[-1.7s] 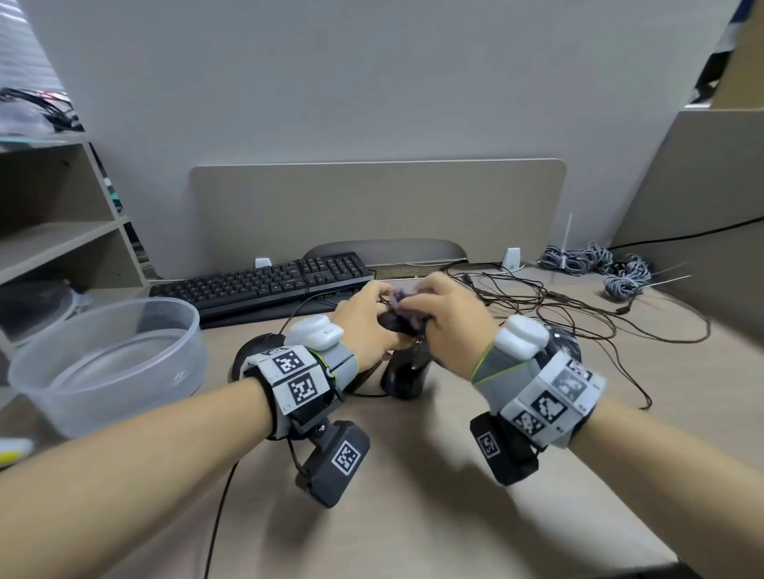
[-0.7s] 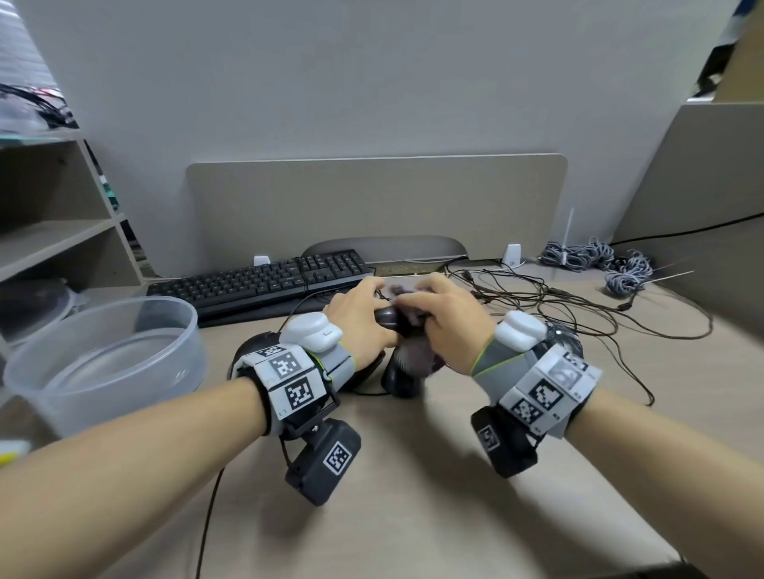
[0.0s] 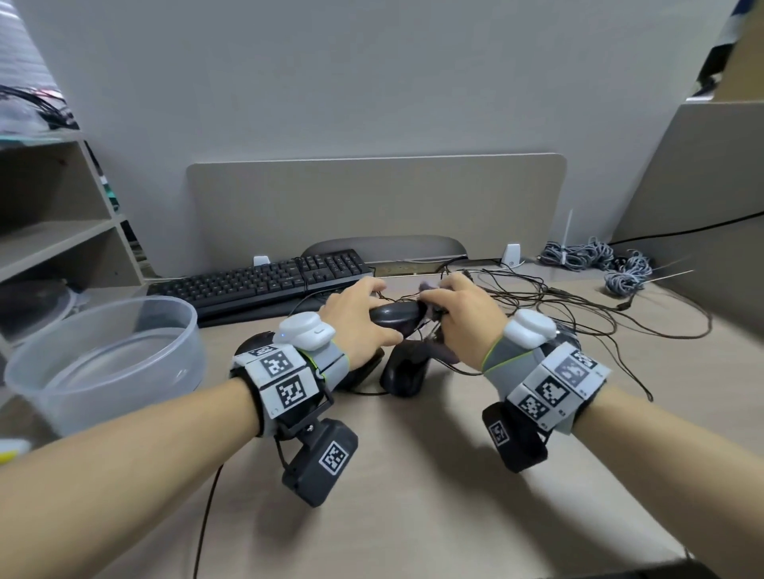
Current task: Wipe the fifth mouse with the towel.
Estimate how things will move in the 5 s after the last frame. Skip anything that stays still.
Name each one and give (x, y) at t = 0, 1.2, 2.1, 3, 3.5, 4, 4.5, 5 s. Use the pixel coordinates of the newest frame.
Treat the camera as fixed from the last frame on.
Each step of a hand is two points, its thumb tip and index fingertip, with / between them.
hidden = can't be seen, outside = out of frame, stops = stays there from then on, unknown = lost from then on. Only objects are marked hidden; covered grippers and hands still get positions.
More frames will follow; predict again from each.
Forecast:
purple-gray towel: (434, 325) (418, 316) (407, 330) (422, 316) (425, 311) (407, 332) (402, 336) (419, 316)
plain black mouse: (398, 315) (389, 299) (383, 304) (385, 297) (388, 302) (392, 285) (393, 291) (397, 300)
left hand: (407, 336)/(393, 287) (388, 278)/(399, 290) (380, 289)/(393, 293) (370, 294)/(384, 294) (399, 270)/(397, 304) (381, 258)/(400, 288) (386, 265)/(402, 298) (386, 272)/(404, 300)
right hand: (431, 329)/(417, 311) (425, 308)/(413, 289) (420, 318)/(400, 296) (434, 296)/(424, 282) (437, 292)/(426, 275) (416, 322)/(395, 300) (417, 329)/(399, 312) (434, 315)/(416, 297)

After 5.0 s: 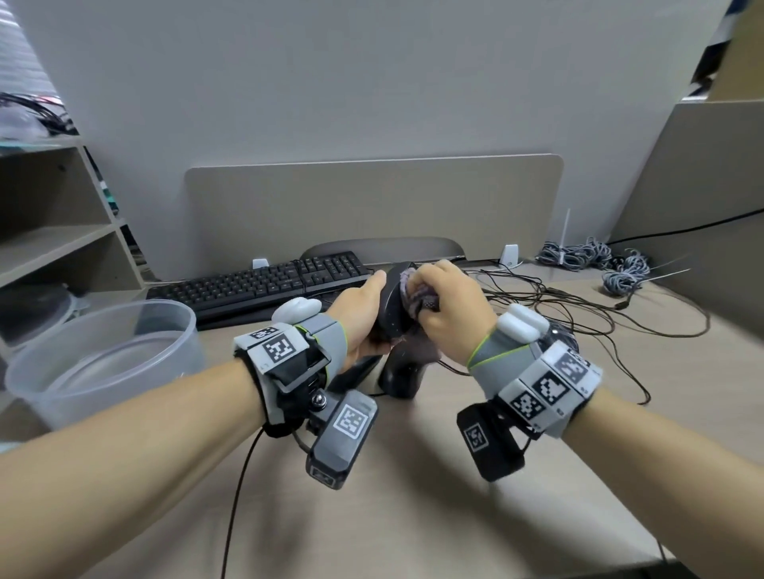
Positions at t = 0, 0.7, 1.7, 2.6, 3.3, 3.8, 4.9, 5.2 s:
purple-gray towel: (415, 316) (426, 263) (412, 290) (388, 339) (440, 307) (433, 326) (595, 329) (638, 329)
plain black mouse: (394, 301) (385, 302) (390, 314) (388, 292) (397, 317) (397, 290) (473, 369) (473, 370)
left hand: (383, 273)/(401, 301) (377, 265)/(398, 301) (392, 281)/(405, 311) (382, 285)/(396, 306) (392, 290)/(402, 319) (382, 270)/(409, 298) (498, 363)/(453, 354) (559, 347)/(503, 343)
right hand: (431, 315)/(412, 298) (432, 256)/(430, 228) (425, 300)/(399, 277) (402, 350)/(374, 326) (451, 306)/(429, 287) (441, 322)/(427, 302) (614, 321)/(604, 299) (665, 321)/(652, 299)

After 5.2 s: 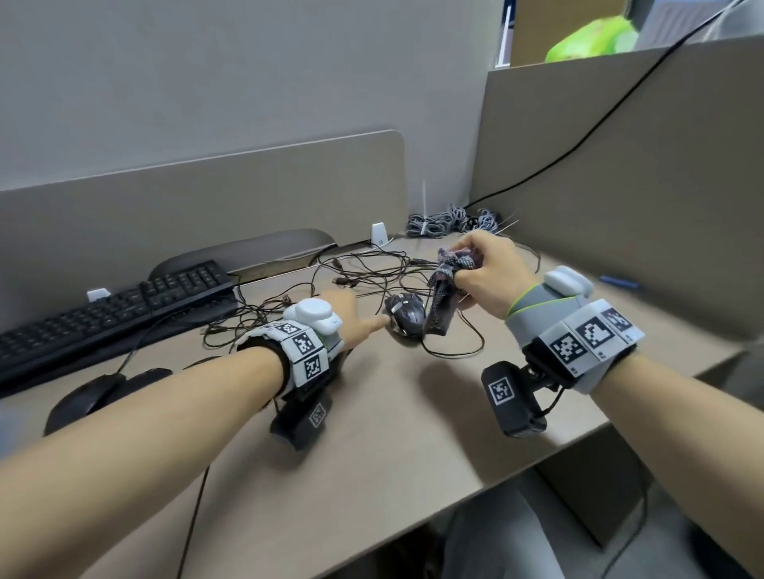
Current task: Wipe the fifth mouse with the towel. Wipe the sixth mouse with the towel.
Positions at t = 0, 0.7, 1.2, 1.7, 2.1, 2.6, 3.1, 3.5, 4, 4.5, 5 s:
purple-gray towel: (445, 289) (451, 285) (376, 294) (350, 305) (337, 307) (345, 307) (312, 304) (344, 296) (317, 297) (294, 295) (301, 319)
black and silver gaming mouse: (406, 315) (406, 310) (344, 305) (324, 309) (313, 308) (310, 307) (313, 322) (308, 322) (308, 320) (297, 313) (289, 318)
left hand: (397, 320)/(352, 326) (423, 321)/(395, 333) (363, 339)/(342, 300) (342, 338)/(330, 311) (321, 340)/(313, 313) (316, 340)/(302, 298) (322, 357)/(316, 306) (311, 358)/(308, 304) (317, 355)/(306, 308) (320, 337)/(304, 302) (319, 342)/(301, 320)
right hand: (465, 278)/(450, 260) (470, 275)/(457, 261) (369, 277)/(369, 266) (353, 314)/(334, 297) (348, 309)/(324, 293) (356, 312)/(332, 293) (333, 315)/(304, 303) (351, 302)/(325, 286) (333, 306)/(304, 293) (308, 305)/(283, 286) (326, 329)/(289, 318)

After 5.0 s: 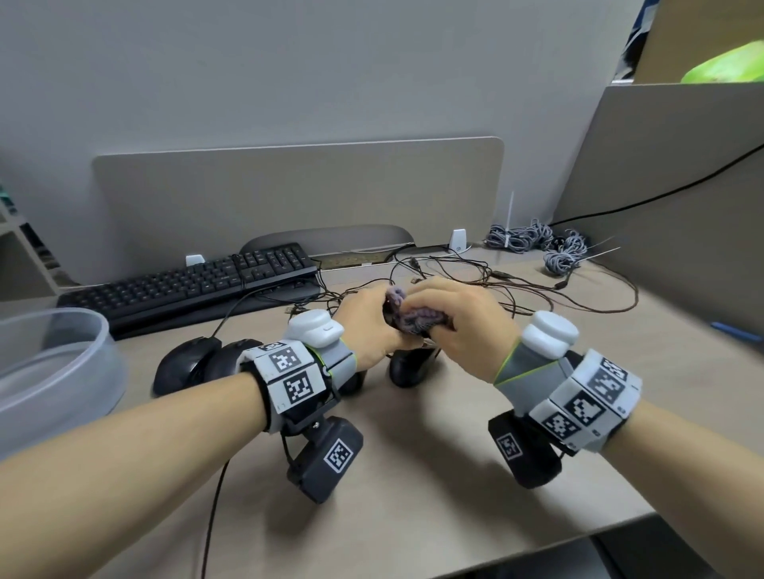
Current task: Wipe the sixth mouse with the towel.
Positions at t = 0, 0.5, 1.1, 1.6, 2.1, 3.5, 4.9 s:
purple-gray towel: (418, 318) (431, 313) (427, 295) (438, 316) (457, 330) (435, 302) (451, 301)
black and silver gaming mouse: (398, 314) (408, 320) (403, 306) (405, 302) (410, 312) (409, 300) (418, 308)
left hand: (425, 343)/(410, 318) (433, 350)/(415, 318) (434, 337)/(413, 307) (427, 336)/(422, 295) (431, 338)/(419, 302) (444, 329)/(444, 290) (414, 273)/(425, 290)
right hand: (443, 332)/(405, 314) (452, 325)/(419, 309) (429, 308)/(414, 287) (425, 311)/(421, 290) (448, 312)/(445, 296) (434, 311)/(425, 288) (443, 295)/(441, 275)

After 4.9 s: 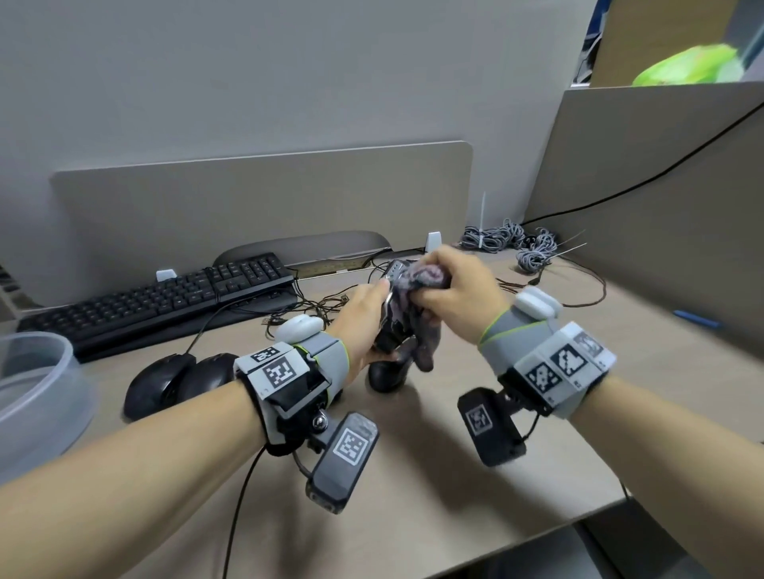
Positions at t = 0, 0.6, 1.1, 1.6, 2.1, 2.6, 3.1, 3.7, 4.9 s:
purple-gray towel: (423, 304) (406, 331) (409, 315) (392, 338) (400, 340) (407, 332) (428, 306) (431, 297) (399, 313)
black and silver gaming mouse: (393, 313) (381, 315) (381, 314) (379, 304) (377, 305) (376, 303) (389, 319) (379, 314) (362, 322)
left hand: (386, 278)/(399, 295) (380, 286)/(403, 300) (377, 284)/(399, 301) (369, 287)/(388, 299) (365, 285)/(389, 298) (370, 287)/(388, 300) (384, 295)/(400, 316) (372, 287)/(391, 308) (366, 314)/(377, 318)
right hand: (415, 299)/(412, 279) (394, 323)/(390, 303) (394, 320)/(394, 300) (368, 342)/(376, 328) (384, 346)/(390, 332) (396, 328)/(395, 312) (423, 296)/(420, 286) (432, 290)/(427, 271) (400, 307)/(396, 293)

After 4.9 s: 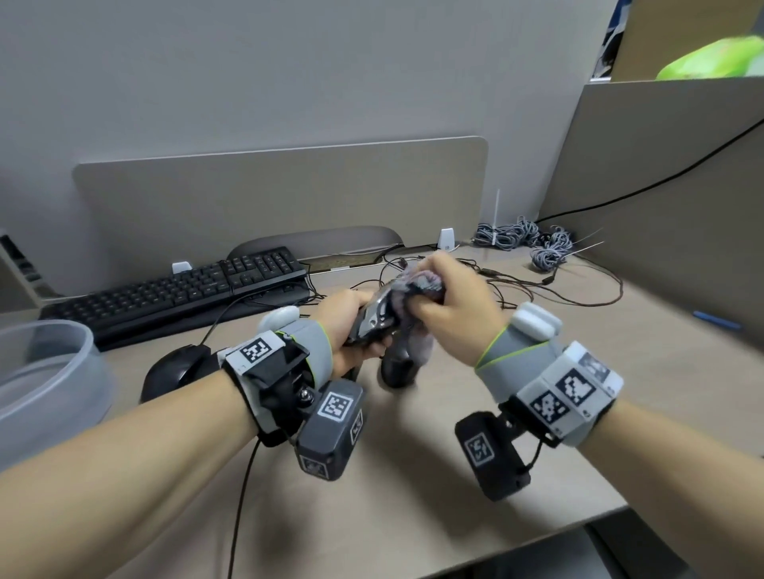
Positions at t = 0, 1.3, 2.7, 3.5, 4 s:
purple-gray towel: (414, 308) (413, 336) (451, 323) (532, 310) (627, 336)
black and silver gaming mouse: (376, 316) (377, 310) (419, 328) (464, 341) (490, 355)
left hand: (380, 308)/(391, 313) (360, 279)/(399, 294) (419, 358)/(412, 285) (482, 351)/(451, 339) (516, 354)/(475, 344)
right hand: (415, 302)/(411, 288) (404, 338)/(395, 318) (452, 344)/(430, 328) (546, 291)/(526, 273) (636, 323)/(623, 307)

